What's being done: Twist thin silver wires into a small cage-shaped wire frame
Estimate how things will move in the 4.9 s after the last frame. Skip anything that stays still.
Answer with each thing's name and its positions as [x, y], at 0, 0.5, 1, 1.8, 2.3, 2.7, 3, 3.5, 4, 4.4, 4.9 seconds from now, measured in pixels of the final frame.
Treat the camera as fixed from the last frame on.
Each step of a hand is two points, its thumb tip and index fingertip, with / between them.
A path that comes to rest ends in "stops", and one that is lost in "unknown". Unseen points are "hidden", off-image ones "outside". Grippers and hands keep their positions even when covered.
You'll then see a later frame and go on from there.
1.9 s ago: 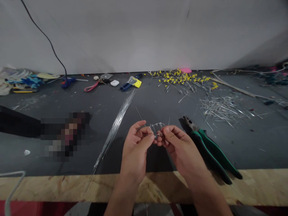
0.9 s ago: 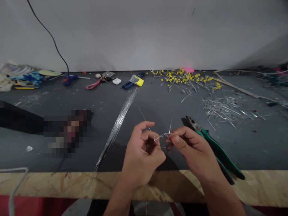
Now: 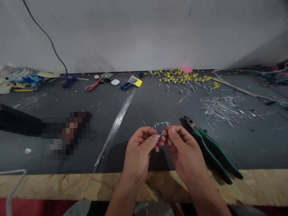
small silver wire cage frame: [162, 129] [162, 130] [160, 131] [160, 131] [161, 133] [161, 141] [159, 132] stops
left hand: [158, 134]/[156, 134] [159, 135]/[159, 135] [155, 131]/[156, 134] [153, 136]/[156, 135] [154, 142]/[158, 142] [155, 147]/[163, 148] [152, 137]/[152, 135] [152, 135]/[154, 135] [153, 137]/[155, 138] [154, 136]/[157, 139] [152, 135]/[154, 136]
right hand: [168, 128]/[169, 133] [165, 127]/[166, 132] [168, 131]/[166, 133] [167, 129]/[166, 134] [166, 130]/[167, 136] [164, 136]/[165, 143] [166, 131]/[166, 135] [164, 132]/[162, 136] stops

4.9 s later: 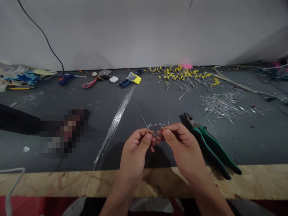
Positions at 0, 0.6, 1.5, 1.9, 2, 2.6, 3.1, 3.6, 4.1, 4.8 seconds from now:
small silver wire cage frame: [157, 130] [155, 132] [155, 131] [156, 135] [156, 135] [157, 137] [160, 138] [159, 142] [155, 138] [154, 139]
left hand: [151, 132]/[153, 133] [148, 132]/[151, 133] [148, 134]/[149, 131] [147, 136]/[149, 135] [148, 136]/[150, 135] [143, 133]/[150, 130] [150, 138]/[151, 133] [149, 136]/[151, 134] [147, 134]/[149, 132] [145, 133]/[148, 134]
right hand: [164, 129]/[163, 133] [163, 133]/[163, 134] [160, 136]/[161, 132] [160, 139]/[163, 137] [160, 139]/[163, 137] [164, 138]/[163, 138] [171, 135]/[163, 137] [170, 136]/[164, 133] [163, 136]/[161, 136] [161, 139]/[160, 141]

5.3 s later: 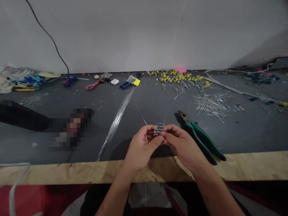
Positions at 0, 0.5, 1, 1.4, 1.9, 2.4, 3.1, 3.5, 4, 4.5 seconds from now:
small silver wire cage frame: [159, 130] [155, 132] [148, 132] [144, 126] [143, 126] [138, 124] [133, 122] [133, 122] [136, 114] [124, 110]
green-handled pliers: [198, 135] [199, 137] [205, 146] [173, 160] [166, 157] [162, 157] [161, 154] [161, 153] [160, 146] [146, 140]
left hand: [161, 135]/[159, 128] [156, 136]/[153, 131] [145, 131]/[143, 129] [139, 125]/[139, 124] [137, 125]/[138, 124] [133, 123]/[132, 120] [134, 124]/[133, 124] [135, 123]/[133, 123] [131, 122]/[137, 120] [157, 137]/[154, 129]
right hand: [161, 133]/[162, 133] [192, 137]/[196, 130] [199, 142]/[195, 134] [177, 170]/[167, 156] [172, 173]/[161, 163] [163, 169]/[156, 161] [164, 164]/[156, 157] [163, 163]/[158, 159] [162, 155]/[155, 151] [147, 151]/[148, 135]

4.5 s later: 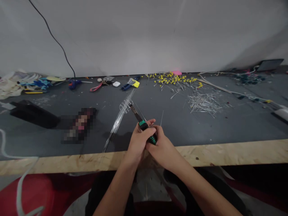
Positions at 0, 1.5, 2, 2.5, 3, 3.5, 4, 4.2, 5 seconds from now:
small silver wire cage frame: [126, 107] [134, 130] [134, 134] [132, 133] [141, 138] [148, 138] [148, 140] [151, 141] [152, 143]
green-handled pliers: [145, 127] [164, 143] [166, 144] [188, 124] [190, 130] stops
left hand: [154, 129]/[152, 123] [131, 127]/[134, 126] [134, 131]/[134, 131] [135, 133]/[128, 136] [142, 137]/[135, 140] [151, 140]/[144, 142] [147, 135]/[148, 136] [148, 137]/[149, 139] [148, 146]/[153, 142]
right hand: [146, 140]/[147, 128] [168, 157]/[167, 155] [172, 157]/[164, 150] [190, 133]/[188, 133] [175, 131]/[175, 127] [155, 140]/[153, 141] [153, 141]/[151, 139] [154, 139]/[152, 140] [156, 143]/[154, 145]

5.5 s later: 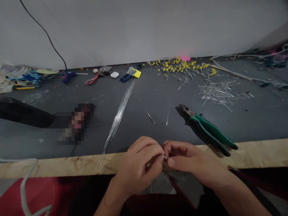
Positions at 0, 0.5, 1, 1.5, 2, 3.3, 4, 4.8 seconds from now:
small silver wire cage frame: [164, 158] [168, 165] [165, 161] [163, 151] [163, 151] [160, 149] [160, 144] [166, 145]
left hand: [159, 156]/[165, 158] [165, 167]/[168, 171] [160, 162]/[164, 166] [160, 151]/[163, 155] [159, 150]/[162, 154] [157, 151]/[168, 152] [156, 139]/[155, 133] [159, 149]/[160, 148]
right hand: [165, 160]/[167, 161] [170, 172]/[174, 170] [166, 164]/[172, 169] [166, 152]/[168, 158] [166, 152]/[167, 155] [167, 150]/[168, 158] [164, 143]/[164, 143] [163, 145]/[162, 145]

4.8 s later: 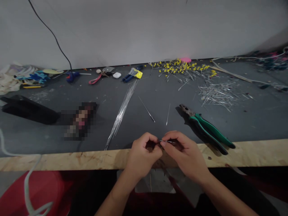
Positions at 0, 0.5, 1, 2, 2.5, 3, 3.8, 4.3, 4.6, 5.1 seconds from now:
small silver wire cage frame: [166, 142] [166, 146] [167, 153] [170, 157] [169, 160] [168, 158] [168, 163] [169, 152] [168, 153] [167, 155]
left hand: [158, 146]/[159, 145] [159, 150]/[158, 150] [157, 151]/[156, 150] [158, 148]/[163, 154] [158, 150]/[164, 151] [157, 149]/[161, 151] [160, 156]/[159, 159] [153, 148]/[165, 146] [159, 149]/[163, 146] [159, 150]/[163, 154]
right hand: [163, 142]/[161, 142] [162, 147]/[161, 147] [167, 156]/[163, 155] [163, 146]/[169, 162] [162, 146]/[169, 164] [161, 145]/[167, 164] [159, 150]/[167, 169] [164, 142]/[170, 159] [165, 143]/[174, 158] [164, 143]/[174, 156]

